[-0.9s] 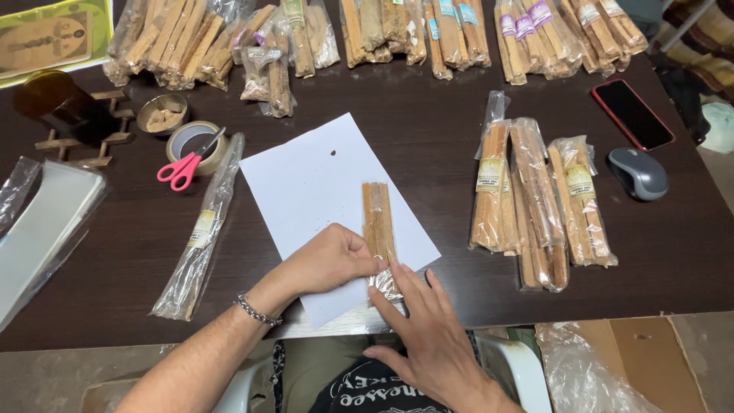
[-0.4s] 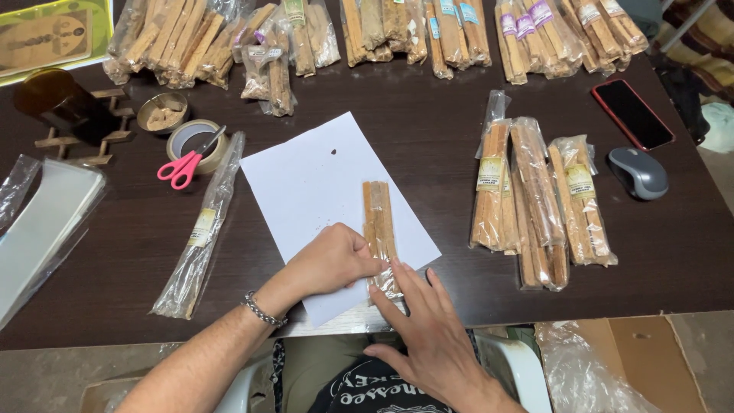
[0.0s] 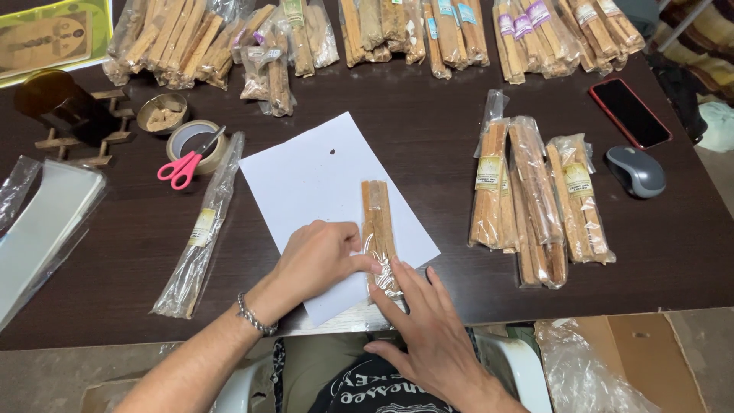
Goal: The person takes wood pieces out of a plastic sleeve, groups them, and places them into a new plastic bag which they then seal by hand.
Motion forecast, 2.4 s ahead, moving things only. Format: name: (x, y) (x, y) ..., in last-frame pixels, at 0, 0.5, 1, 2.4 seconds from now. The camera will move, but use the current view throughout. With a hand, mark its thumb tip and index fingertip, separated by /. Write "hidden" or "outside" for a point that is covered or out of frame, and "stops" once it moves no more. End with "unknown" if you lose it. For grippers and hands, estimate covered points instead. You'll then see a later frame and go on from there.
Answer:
left hand: (386, 269)/(346, 260) (386, 277)/(385, 279) (362, 280)/(374, 274) (385, 281)/(412, 269)
right hand: (367, 345)/(370, 288) (367, 342)/(372, 293) (371, 344)/(371, 289) (389, 336)/(394, 266)

